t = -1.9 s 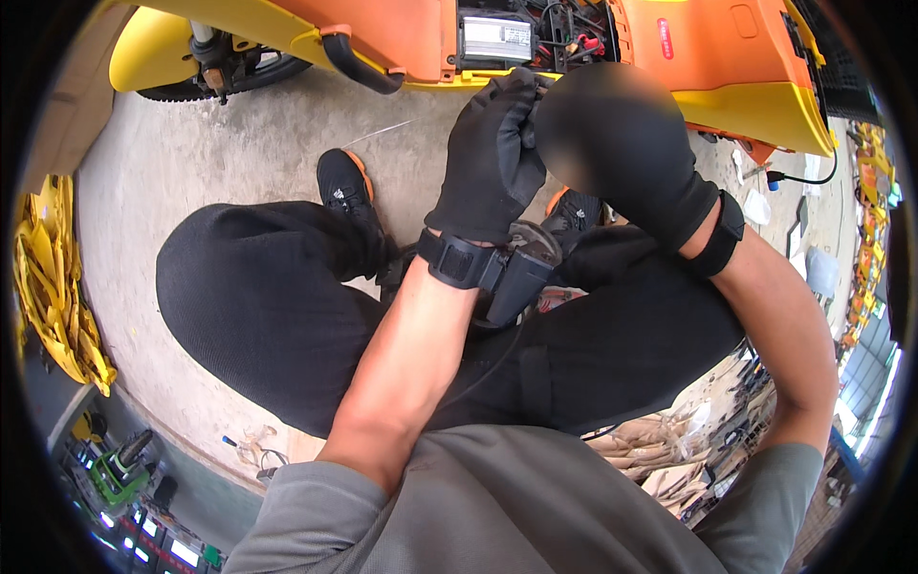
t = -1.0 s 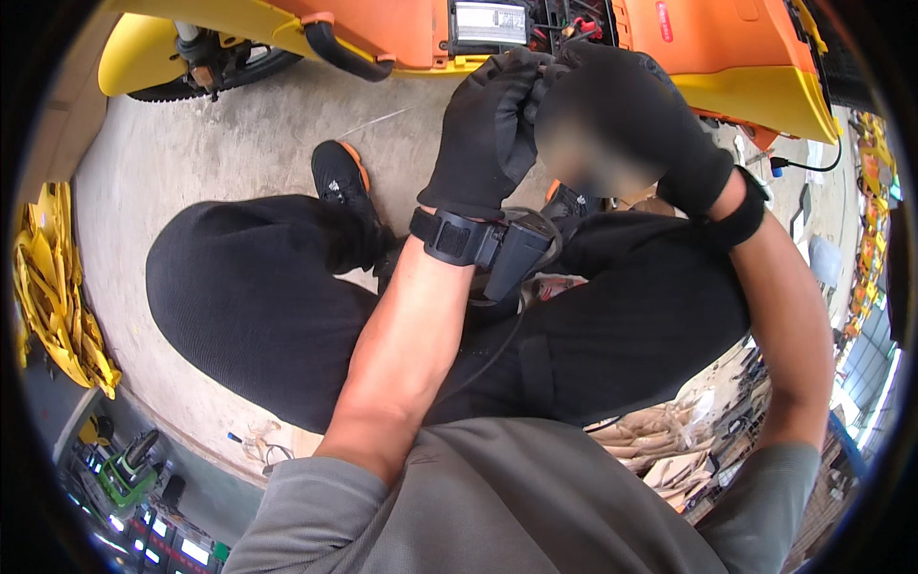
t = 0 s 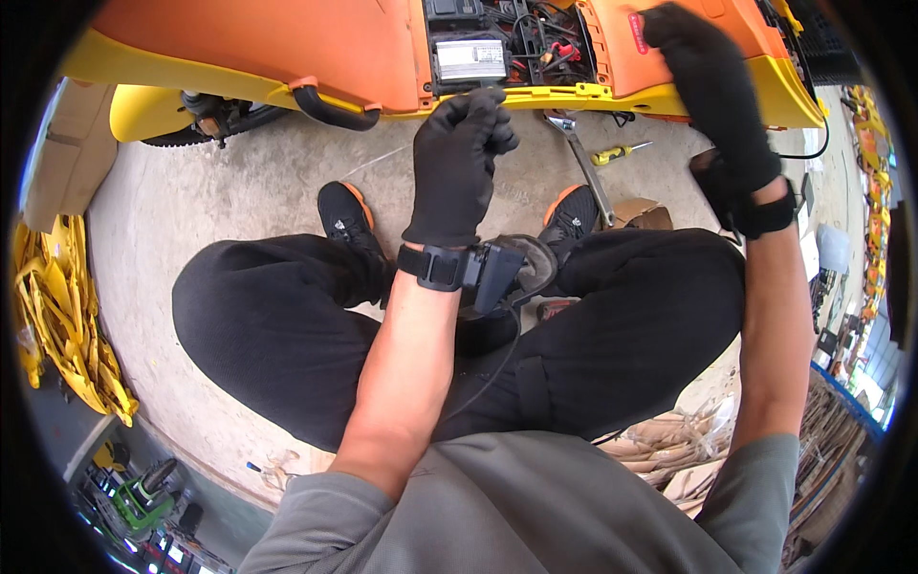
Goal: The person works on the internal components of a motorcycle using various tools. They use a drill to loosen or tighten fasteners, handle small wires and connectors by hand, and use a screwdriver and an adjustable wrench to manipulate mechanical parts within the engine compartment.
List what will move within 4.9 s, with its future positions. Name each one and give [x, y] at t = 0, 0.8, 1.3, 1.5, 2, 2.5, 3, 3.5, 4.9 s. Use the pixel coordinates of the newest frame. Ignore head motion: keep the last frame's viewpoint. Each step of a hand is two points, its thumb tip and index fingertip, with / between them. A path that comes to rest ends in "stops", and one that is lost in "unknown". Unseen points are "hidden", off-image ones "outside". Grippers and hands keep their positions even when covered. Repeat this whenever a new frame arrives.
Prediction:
small dark metal clip: hidden hidden hidden hidden [501, 133] [484, 138] [493, 142] [489, 144] [441, 125]
left hand: [507, 97]/[520, 89] [515, 117]/[532, 104] [512, 121]/[526, 98] [503, 127]/[512, 111] [489, 132]/[498, 121] [483, 146]/[466, 125] [490, 148]/[485, 143] [486, 149]/[481, 148] [441, 134]/[444, 133]
right hand: [642, 53]/[635, 45] [670, 267]/[672, 274] [687, 244]/[690, 253] [656, 170]/[650, 178] [505, 132]/[496, 121] [494, 141]/[484, 130] [502, 145]/[501, 142] [500, 146]/[497, 146] [451, 128]/[450, 123]

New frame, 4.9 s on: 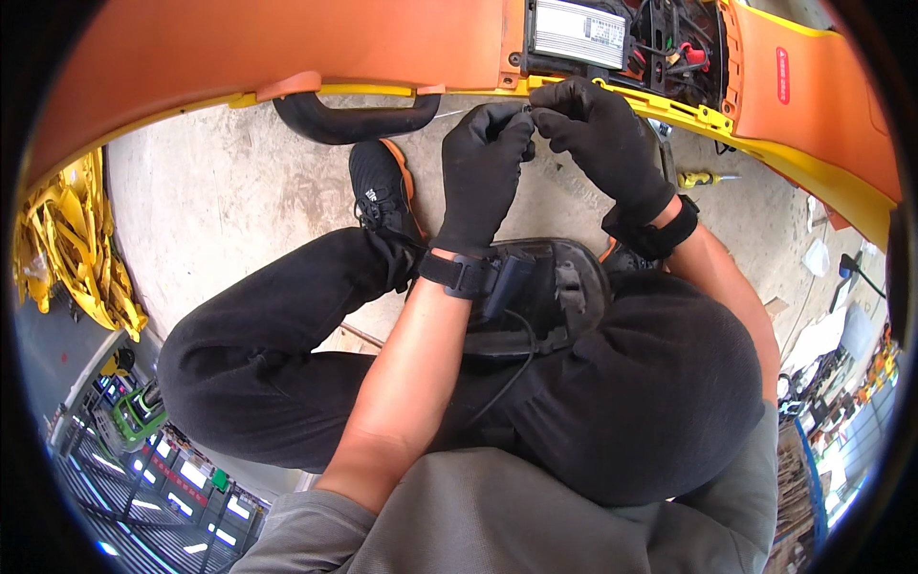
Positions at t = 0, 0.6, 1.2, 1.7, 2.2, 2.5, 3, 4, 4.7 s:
small dark metal clip: [528, 109] [533, 125] [537, 132] [523, 113] [508, 102] [508, 100] [504, 98] [521, 107] [502, 99]
left hand: [526, 122]/[529, 118] [520, 132]/[524, 128] [529, 136]/[533, 134] [516, 124]/[523, 121] [506, 118]/[510, 112] [504, 114]/[508, 109] [503, 109]/[507, 110] [515, 115]/[519, 116] [501, 110]/[505, 110]
right hand: [542, 118]/[541, 109] [544, 132]/[544, 118] [549, 131]/[550, 127] [563, 113]/[558, 100] [560, 118]/[558, 106] [561, 118]/[561, 105] [587, 97]/[591, 76] [556, 104]/[568, 78] [550, 110]/[560, 78]

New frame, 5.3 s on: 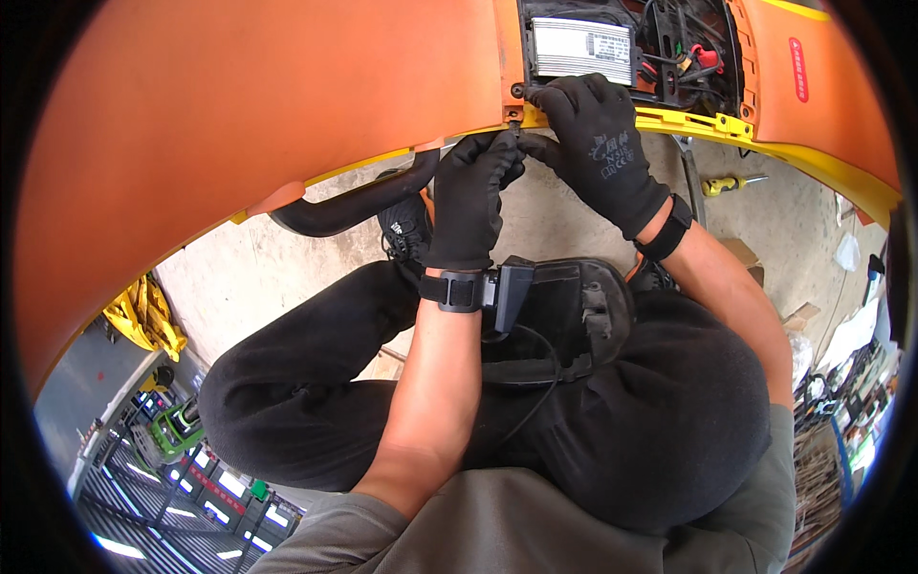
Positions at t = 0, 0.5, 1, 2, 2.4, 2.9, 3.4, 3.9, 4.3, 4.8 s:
small dark metal clip: [515, 126] [514, 128] [522, 135] [541, 138] [541, 132] [517, 129] stops
left hand: [506, 141]/[515, 134] [507, 157]/[513, 136] [510, 139]/[537, 139] [530, 148]/[541, 141] [535, 146]/[542, 144] [513, 144]/[522, 138] [522, 142]/[523, 137] [517, 139]/[490, 133] [520, 137]/[455, 109] [516, 138]/[462, 111]
right hand: [530, 139]/[537, 93] [531, 142]/[535, 94] [554, 139]/[538, 107] [555, 136]/[558, 125] [556, 126]/[557, 115] [586, 109]/[596, 95] [572, 129]/[572, 99] [545, 137]/[544, 96] stops

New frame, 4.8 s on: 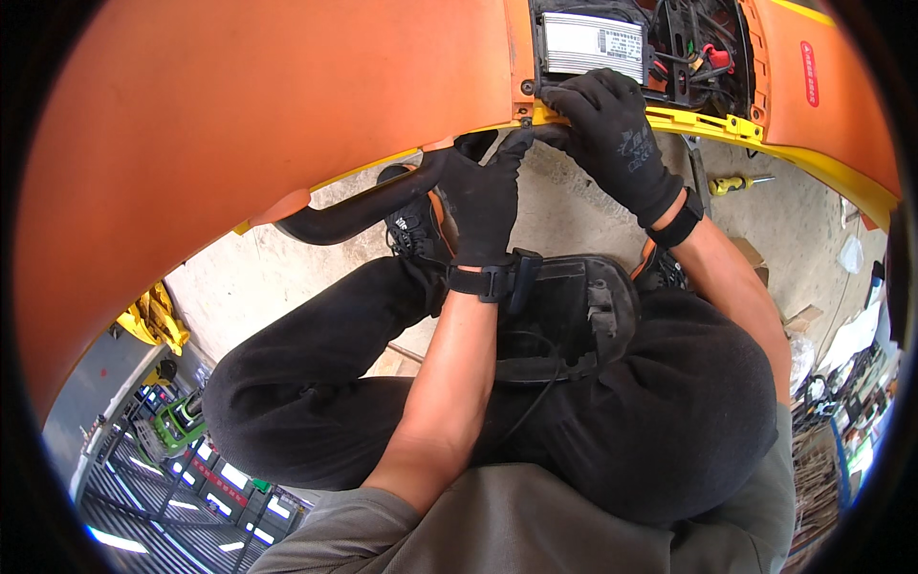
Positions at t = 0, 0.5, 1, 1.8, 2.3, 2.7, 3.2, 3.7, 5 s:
large steel adjustable wrench: [700, 175] [700, 175] [700, 175] [700, 175] [700, 175] [700, 175] [700, 175] [700, 175] [612, 195]
left hand: [525, 134]/[469, 106] [525, 135]/[467, 103] [524, 134]/[465, 102] [527, 129]/[483, 115] [527, 127]/[482, 114] [528, 129]/[498, 119] [502, 122]/[497, 127] [499, 123]/[498, 140] [460, 137]/[509, 125]
right hand: [553, 130]/[548, 91] [554, 129]/[549, 94] [553, 132]/[547, 94] [548, 130]/[551, 99] [546, 126]/[553, 100] [600, 106]/[609, 85] [729, 248]/[728, 247] [724, 162]/[739, 173] [588, 196]/[606, 165]

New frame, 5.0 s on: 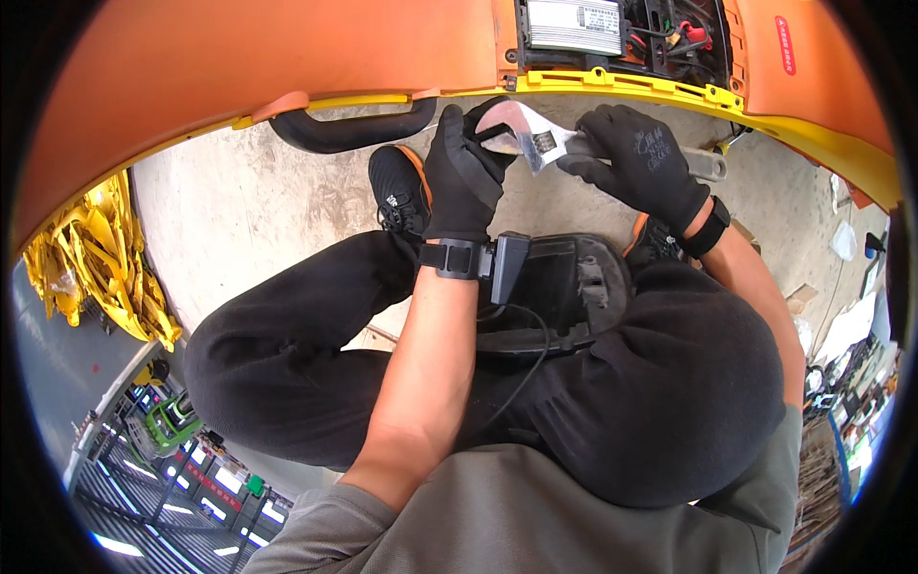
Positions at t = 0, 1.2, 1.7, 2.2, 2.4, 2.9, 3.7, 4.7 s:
large steel adjustable wrench: [595, 149] [594, 139] [593, 136] [599, 133] [615, 169] [674, 217] stops
yellow-handled screwdriver: [724, 145] [724, 145] [724, 145] [724, 145] [724, 145] [724, 145] [723, 183] [513, 188]
left hand: [450, 110]/[497, 99] [454, 106]/[492, 97] [452, 105]/[493, 93] [453, 105]/[497, 95] [466, 102]/[510, 98] [570, 156]/[580, 157] [609, 179]/[608, 185] [495, 201]/[506, 198]
right hand: [574, 162]/[591, 134] [572, 155]/[582, 127] [573, 154]/[582, 127] [580, 152]/[586, 118] [599, 188]/[607, 155] [653, 203]/[658, 206] [698, 173]/[701, 172] [557, 172]/[532, 145]

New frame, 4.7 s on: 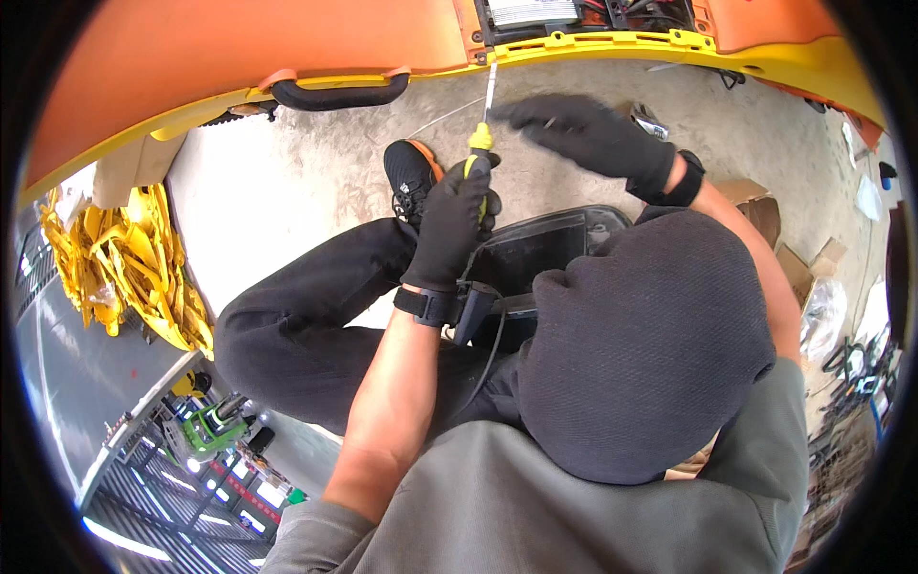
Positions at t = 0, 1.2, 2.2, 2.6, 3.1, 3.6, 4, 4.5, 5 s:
large steel adjustable wrench: [647, 123] [755, 164] [582, 117] [542, 97] [556, 109] [554, 106] [600, 136] [634, 147] [617, 100]
left hand: [486, 165]/[502, 167] [520, 144]/[523, 158] unknown
right hand: [540, 132]/[513, 112] [736, 117]/[729, 133] [571, 92]/[563, 112] [528, 91]/[544, 108] [537, 99]/[548, 114] [531, 96]/[542, 115] [574, 123]/[577, 143] [618, 153]/[627, 149] [648, 148]/[653, 127]

